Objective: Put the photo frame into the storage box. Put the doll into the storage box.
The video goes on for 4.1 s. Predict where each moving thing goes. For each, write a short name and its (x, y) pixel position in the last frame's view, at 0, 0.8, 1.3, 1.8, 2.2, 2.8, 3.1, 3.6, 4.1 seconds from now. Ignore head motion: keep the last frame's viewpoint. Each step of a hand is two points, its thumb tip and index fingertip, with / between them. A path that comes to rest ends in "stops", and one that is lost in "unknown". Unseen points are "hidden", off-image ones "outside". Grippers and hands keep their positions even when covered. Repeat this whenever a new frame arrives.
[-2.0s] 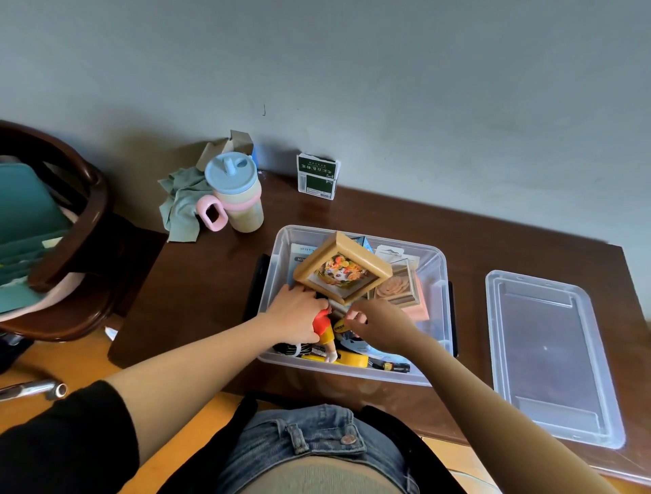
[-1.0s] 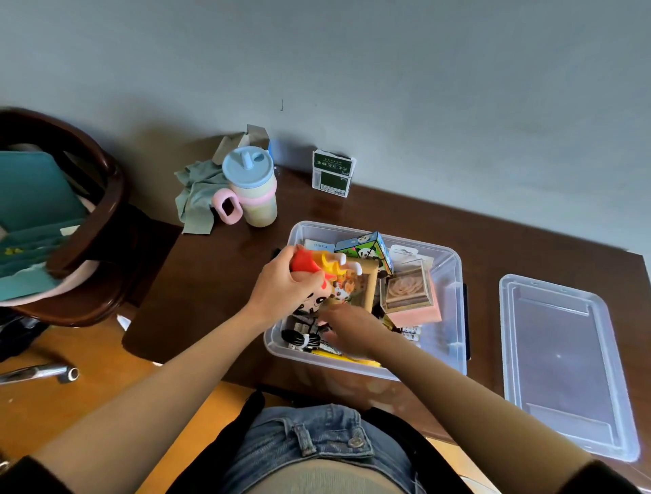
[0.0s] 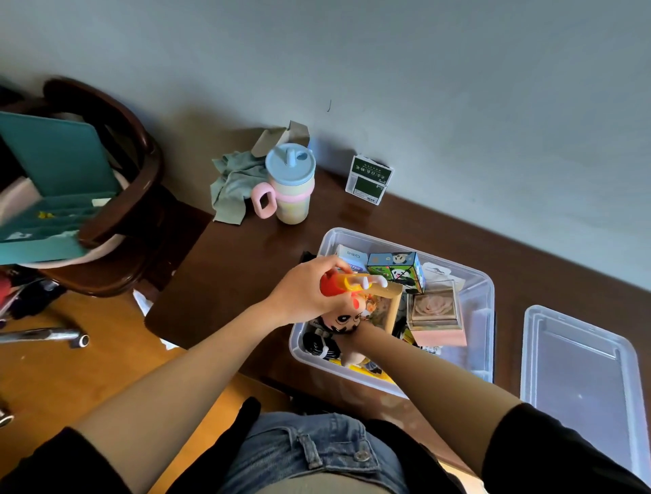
doll in red shirt and yellow shorts: (337, 286) (344, 306) (369, 340) (369, 340) (369, 340) (369, 340) (369, 340) (369, 340) (431, 329)
pink rose box with clear top: (435, 315) (435, 315) (438, 319) (437, 320) (446, 268) (370, 275) stops
small bunch of white batteries: hidden (414, 337) (472, 343) (481, 348) (475, 348) (459, 329) (452, 321) (442, 307) hidden
left hand: (360, 300)/(352, 272) (341, 320)/(365, 290) (445, 323)/(458, 293) (448, 341)/(461, 288) (455, 271)/(459, 232) (377, 267)/(368, 236) (372, 267)/(363, 240) (367, 259)/(362, 240) (366, 261)/(363, 242)
right hand: (345, 356)/(354, 350) (399, 338)/(416, 348) (450, 347)/(476, 362) (458, 351)/(471, 360) (454, 353)/(463, 354) (453, 319)/(440, 321) (452, 315)/(440, 300) (387, 332)/(399, 339) (420, 331)/(429, 326)

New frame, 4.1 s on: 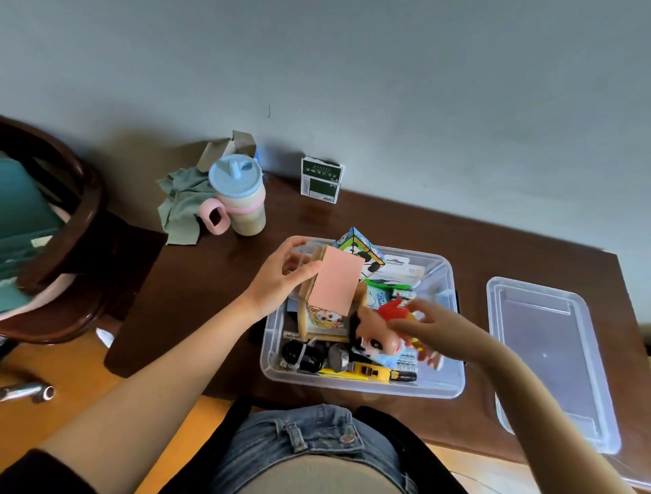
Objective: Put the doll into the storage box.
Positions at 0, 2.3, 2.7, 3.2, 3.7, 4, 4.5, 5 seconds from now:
doll in red shirt and yellow shorts: (396, 320) (376, 301) stops
left hand: (321, 265)/(318, 245) (306, 264)/(305, 241) (306, 261)/(306, 240) (306, 262)/(304, 238) (314, 269)/(309, 247) stops
right hand: (386, 323)/(395, 316) (296, 340)/(297, 335) (292, 346)/(293, 342) (325, 339)/(328, 332) (416, 311)/(410, 313) (410, 305)/(403, 308) (413, 304)/(408, 308) (410, 310)/(402, 313)

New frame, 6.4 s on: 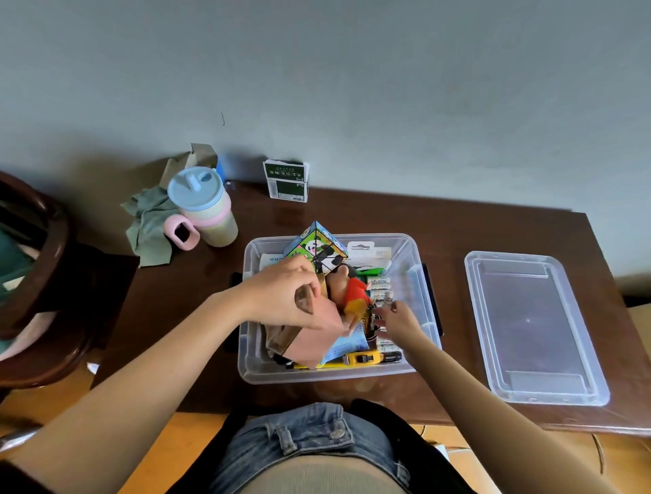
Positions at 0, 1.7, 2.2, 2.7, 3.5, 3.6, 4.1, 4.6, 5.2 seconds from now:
doll in red shirt and yellow shorts: (354, 291) (354, 291) (351, 288) (349, 285) (354, 294) (355, 295) (362, 295) (360, 296) (384, 295)
pink rose box with clear top: (307, 328) (301, 319) (301, 319) (301, 319) (301, 319) (301, 319) (301, 319) (309, 328) (325, 328)
right hand: (383, 308)/(378, 312) (386, 291)/(380, 288) (391, 289)/(387, 289) (381, 296)/(381, 306) (383, 300)/(374, 293) (388, 299)/(378, 294) (396, 297)/(390, 301) (366, 299)/(373, 307) (415, 292)/(413, 285)

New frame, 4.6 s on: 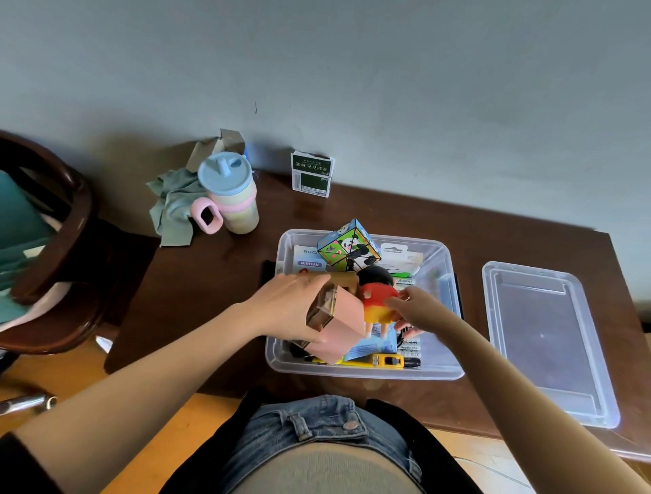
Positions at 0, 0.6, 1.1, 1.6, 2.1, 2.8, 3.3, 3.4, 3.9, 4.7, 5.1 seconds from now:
doll in red shirt and yellow shorts: (377, 295) (402, 296) (402, 296) (402, 296) (402, 296) (402, 296) (402, 296) (402, 296) (402, 296) (413, 300) (409, 299)
pink rose box with clear top: (335, 321) (350, 322) (323, 266) (324, 280) (322, 271) (328, 268) (324, 268) (325, 267) (341, 284) (433, 311) (433, 311)
coiled black cable with white tie: hidden (304, 352) (304, 352) (304, 352) (333, 348) (432, 352) stops
white battery: hidden hidden hidden hidden (297, 346) (297, 346) (298, 349) (298, 350) (400, 307) (440, 282) (440, 276)
left hand: (325, 335)/(333, 279) (350, 342)/(339, 283) (320, 290)/(313, 223) (338, 296)/(323, 233) (340, 290)/(322, 234) (337, 284)/(318, 237) (338, 284)/(320, 241) (339, 285)/(320, 241) (355, 303)/(361, 240) (397, 295)/(409, 282) (404, 312)/(410, 282)
right hand: (384, 298)/(390, 307) (434, 297)/(432, 290) (356, 324)/(355, 332) (323, 346)/(323, 345) (329, 356)/(348, 347) (321, 348)/(309, 343) (296, 346)/(299, 343) (292, 353)/(293, 348) (395, 316)/(397, 308) (435, 280)/(435, 276) (437, 280)/(434, 277)

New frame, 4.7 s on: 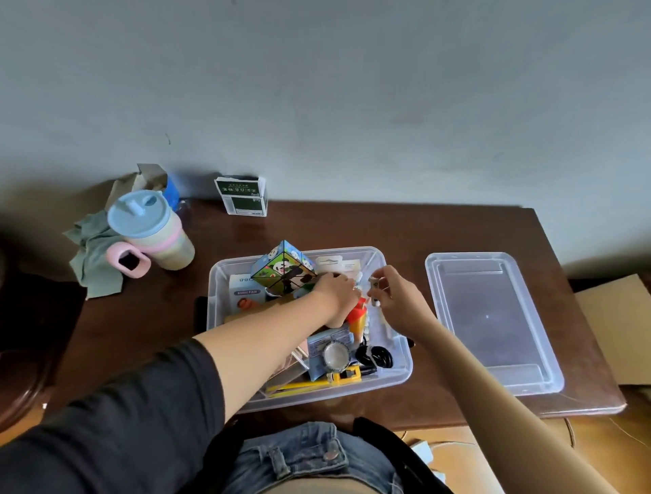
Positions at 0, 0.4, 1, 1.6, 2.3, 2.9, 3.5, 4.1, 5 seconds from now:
doll in red shirt and yellow shorts: (356, 309) (351, 309) (330, 335) (318, 365) (318, 365) (318, 365) (318, 365) (318, 365) (307, 373)
pink rose box with clear top: (289, 365) (289, 365) (289, 365) (289, 365) (289, 365) (289, 365) (289, 365) (289, 365) (224, 384)
coiled black cable with white tie: (380, 356) (380, 356) (380, 356) (380, 356) (376, 361) (345, 346) (346, 346) (356, 341) (356, 341)
small round metal tin: (336, 355) (336, 355) (336, 355) (336, 355) (347, 364) (336, 376) (338, 375) (348, 357) hidden
left hand: (341, 306)/(352, 290) (350, 323)/(353, 291) (335, 365)/(321, 333) (348, 348)/(371, 321) (372, 369)/(380, 354) (349, 357)/(346, 342) (349, 354)/(346, 338) (338, 335)/(337, 315) (267, 377)/(266, 313)
right hand: (372, 286)/(372, 282) (373, 286)/(370, 283) (367, 297)/(363, 286) (368, 293)/(364, 284) (371, 295)/(364, 283) (363, 308)/(359, 308) (362, 315)/(355, 315) (349, 298)/(342, 300) (294, 352)/(296, 316)

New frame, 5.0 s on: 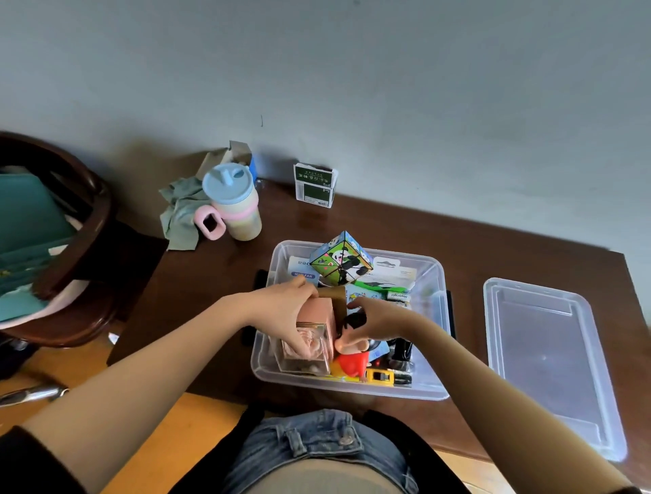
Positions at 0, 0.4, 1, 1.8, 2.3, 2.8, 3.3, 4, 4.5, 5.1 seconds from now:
wooden photo frame: (335, 303) (335, 303) (310, 325) (313, 373) stops
doll in red shirt and yellow shorts: (353, 360) (389, 343) (371, 352) (371, 352) (371, 352) (371, 352) (371, 352) (371, 352) (372, 354) (364, 355)
pink rose box with clear top: (306, 336) (313, 288) (292, 281) (284, 274) (283, 275) (280, 283) (312, 326) (334, 312) stops
light blue plastic packet: (378, 350) (378, 350) (378, 350) (378, 350) (378, 350) (378, 350) (378, 350) (409, 344) (406, 348) (374, 318)
white battery: hidden hidden hidden hidden hidden (339, 309) (411, 296) (420, 293) (410, 291) (403, 300)
left hand: (312, 354)/(319, 296) (324, 289)/(310, 254) (295, 264)/(290, 249) (297, 261)/(289, 244) (298, 267)/(288, 248) (297, 277)/(290, 251) (323, 339)/(325, 288) (413, 343)/(407, 318) (414, 343)/(414, 333) (357, 303)/(376, 300)
right hand: (339, 339)/(345, 306) (383, 317)/(384, 304) (332, 312)/(342, 296) (331, 342)/(328, 350) (315, 343)/(321, 330) (333, 312)/(339, 312) (410, 294)/(415, 295) (421, 291)/(426, 290) (421, 287)/(419, 283) (407, 315)/(407, 317)

